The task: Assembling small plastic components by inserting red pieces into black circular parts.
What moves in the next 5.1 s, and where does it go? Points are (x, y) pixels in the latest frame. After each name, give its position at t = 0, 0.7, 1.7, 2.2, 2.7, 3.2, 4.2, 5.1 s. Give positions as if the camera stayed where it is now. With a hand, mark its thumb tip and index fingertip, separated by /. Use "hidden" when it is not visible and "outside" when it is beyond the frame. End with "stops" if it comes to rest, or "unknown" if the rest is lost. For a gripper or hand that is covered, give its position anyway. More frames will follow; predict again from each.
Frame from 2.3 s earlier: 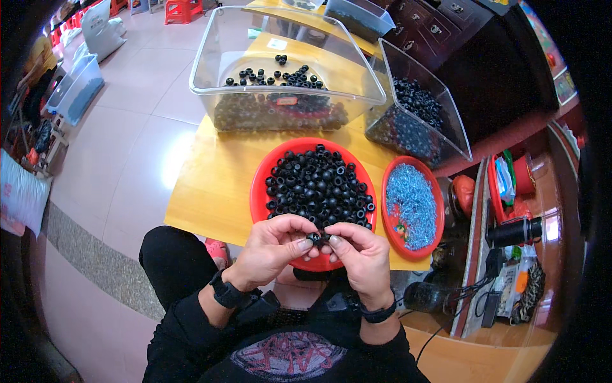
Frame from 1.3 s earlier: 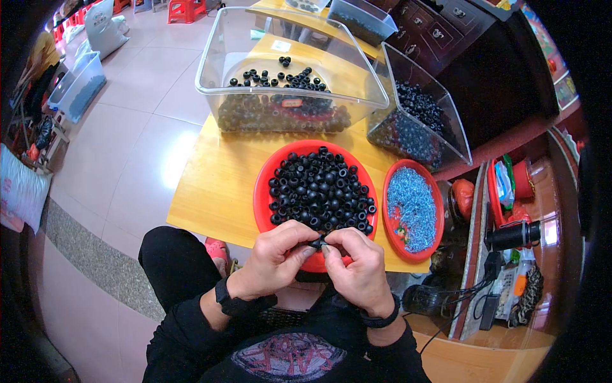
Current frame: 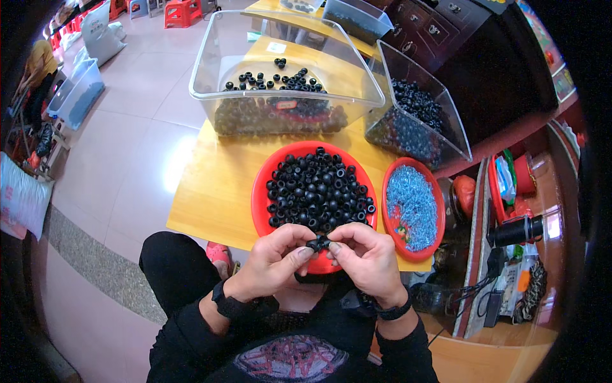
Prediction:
black bead pair with metal clip: (318, 243) (316, 250) (313, 255) (313, 256) (316, 247) (318, 249) (320, 245) (315, 254)
right hand: (331, 247)/(330, 240) (326, 254)/(328, 251) (318, 260)/(318, 254) (317, 265)/(297, 240) (330, 250)/(322, 237) (325, 254)/(320, 242) (331, 250)/(332, 239) (329, 261)/(328, 257)

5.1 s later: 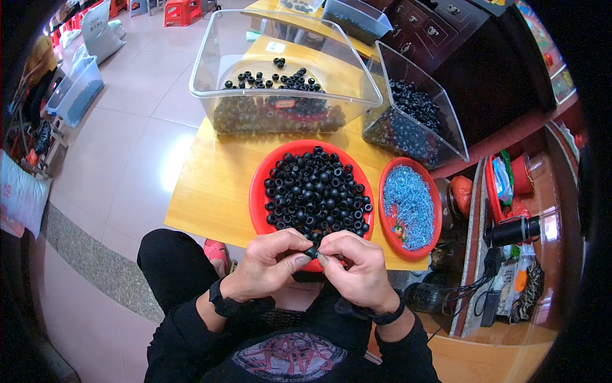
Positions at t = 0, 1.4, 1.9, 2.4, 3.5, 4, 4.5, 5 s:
left hand: (306, 259)/(309, 250) (303, 246)/(307, 236) (302, 255)/(305, 243) (301, 251)/(304, 241) (302, 259)/(305, 251) (303, 261)/(307, 253) (301, 256)/(307, 248) (304, 257)/(314, 246)
right hand: (327, 258)/(325, 254) (327, 248)/(324, 241) (325, 254)/(322, 249) (322, 247)/(320, 243) (320, 257)/(320, 256) (317, 263)/(316, 260) (314, 253)/(312, 249) (313, 255)/(295, 243)

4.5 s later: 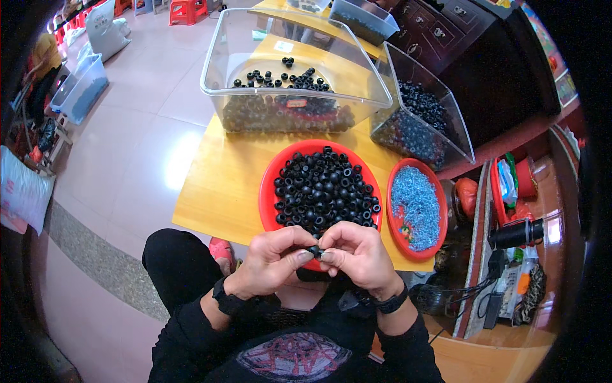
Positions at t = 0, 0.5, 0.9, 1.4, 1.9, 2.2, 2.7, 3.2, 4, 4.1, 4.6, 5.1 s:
black plastic bead: hidden hidden hidden hidden hidden hidden hidden (296, 227) (307, 239) (311, 243) (311, 252) (316, 255)
left hand: (309, 256)/(315, 247) (313, 257)/(322, 246) (322, 258)/(332, 239) (296, 235)/(296, 214) (272, 228)/(273, 212) (274, 229)/(274, 215) (282, 228)/(278, 220) (292, 234)/(295, 222) (301, 242)/(308, 228) (302, 246)/(309, 233) (312, 266)/(308, 245) (312, 265)/(314, 250)
right hand: (322, 253)/(320, 248) (321, 255)/(303, 242) (307, 264)/(293, 258) (377, 217)/(363, 205) (449, 161)/(446, 152) (424, 221)/(422, 216) (401, 224)/(406, 226) (411, 224)/(414, 226) (328, 256)/(329, 249) (330, 257)/(330, 251) (322, 264)/(319, 257) (324, 254)/(324, 249)

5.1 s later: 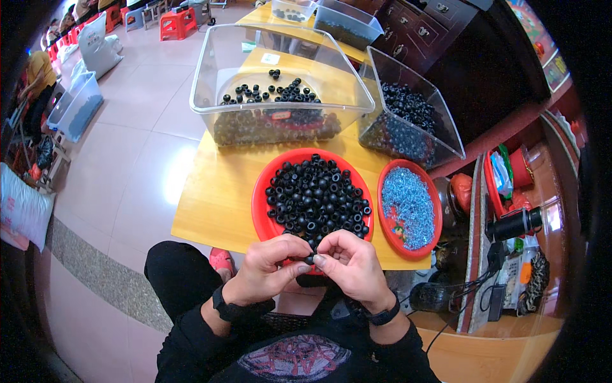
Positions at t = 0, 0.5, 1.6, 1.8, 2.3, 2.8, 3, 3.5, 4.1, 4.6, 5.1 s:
black plastic bead: (310, 259) (278, 223) (286, 231) (302, 245) (305, 249) (305, 248) (304, 247) (305, 248) (306, 257) (305, 252) (311, 257)
small metal clip: (314, 255) (282, 222) (291, 228) (306, 241) (310, 245) (311, 245) (309, 245) (310, 246) hidden hidden hidden
black plastic bead: hidden hidden (315, 228) (312, 242) (314, 245) (318, 247) (314, 249) (315, 248) (312, 255) (309, 250) hidden
left hand: (307, 268)/(308, 254) (276, 230)/(276, 220) (286, 237)/(286, 229) (297, 251)/(301, 241) (301, 255)/(306, 242) (300, 254)/(305, 238) (300, 254)/(305, 238) (302, 255)/(305, 240) (303, 260)/(308, 248) (301, 257)/(305, 246) (301, 262)/(311, 249)
right hand: (318, 258)/(318, 252) (317, 235)/(303, 218) (320, 233)/(314, 223) (322, 246)/(315, 236) (317, 250)/(315, 240) (323, 253)/(320, 243) (318, 255)/(317, 245) (320, 253)/(319, 246) (319, 259)/(320, 257) (314, 251)/(316, 251) (315, 258)/(298, 246)

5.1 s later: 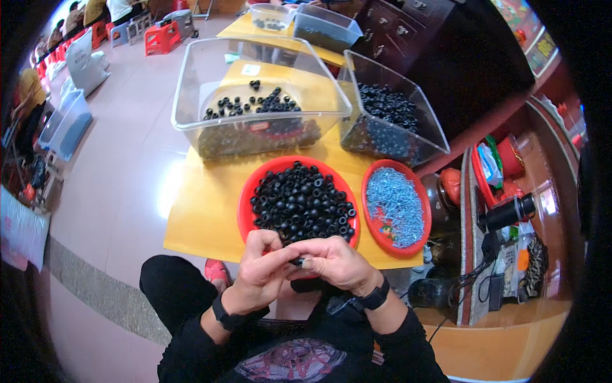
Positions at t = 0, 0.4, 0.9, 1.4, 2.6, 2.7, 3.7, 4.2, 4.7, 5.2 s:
black plastic bead: hidden hidden hidden hidden (274, 239) (273, 238) (287, 251) hidden hidden hidden
left hand: (288, 267)/(296, 254) (292, 268)/(302, 245) (301, 268)/(310, 244) (251, 232)/(252, 217) (274, 245)/(277, 232) (272, 243)/(276, 229) (282, 254)/(285, 247) (261, 243)/(263, 234) (267, 248)/(269, 240) (281, 255)/(280, 244)
right hand: (301, 262)/(283, 252) (297, 265)/(281, 255) (301, 270)/(288, 266) (449, 116)/(440, 118) (389, 220)/(385, 217) (389, 220)/(385, 216) (322, 267)/(322, 258) (314, 259)/(317, 252) (314, 264)/(310, 254) (312, 261)/(311, 253)

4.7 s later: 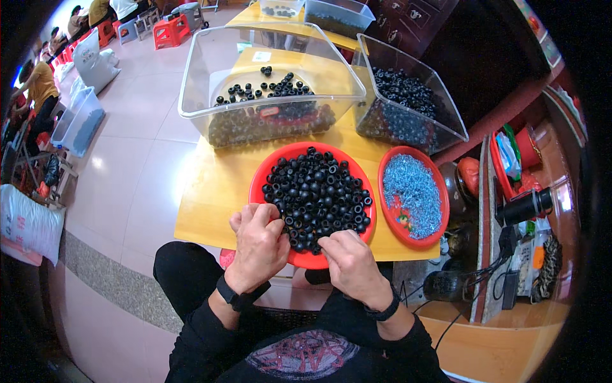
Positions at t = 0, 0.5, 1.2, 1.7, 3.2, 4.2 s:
small metal clip: (323, 245) (320, 250) (307, 247) (292, 228) (306, 240) (310, 243)
black plastic bead: hidden hidden hidden (333, 243) (310, 244) (313, 246)
left hand: (281, 237)/(283, 229) (294, 244)/(293, 233) (296, 254)/(299, 238) (282, 235)/(284, 223) (296, 247)/(301, 229) (300, 251)/(307, 233)
right hand: (328, 254)/(325, 243) (326, 251)/(325, 243) (314, 253)/(315, 248) (341, 247)/(340, 240) (316, 246)/(311, 238) (318, 252)/(317, 243)

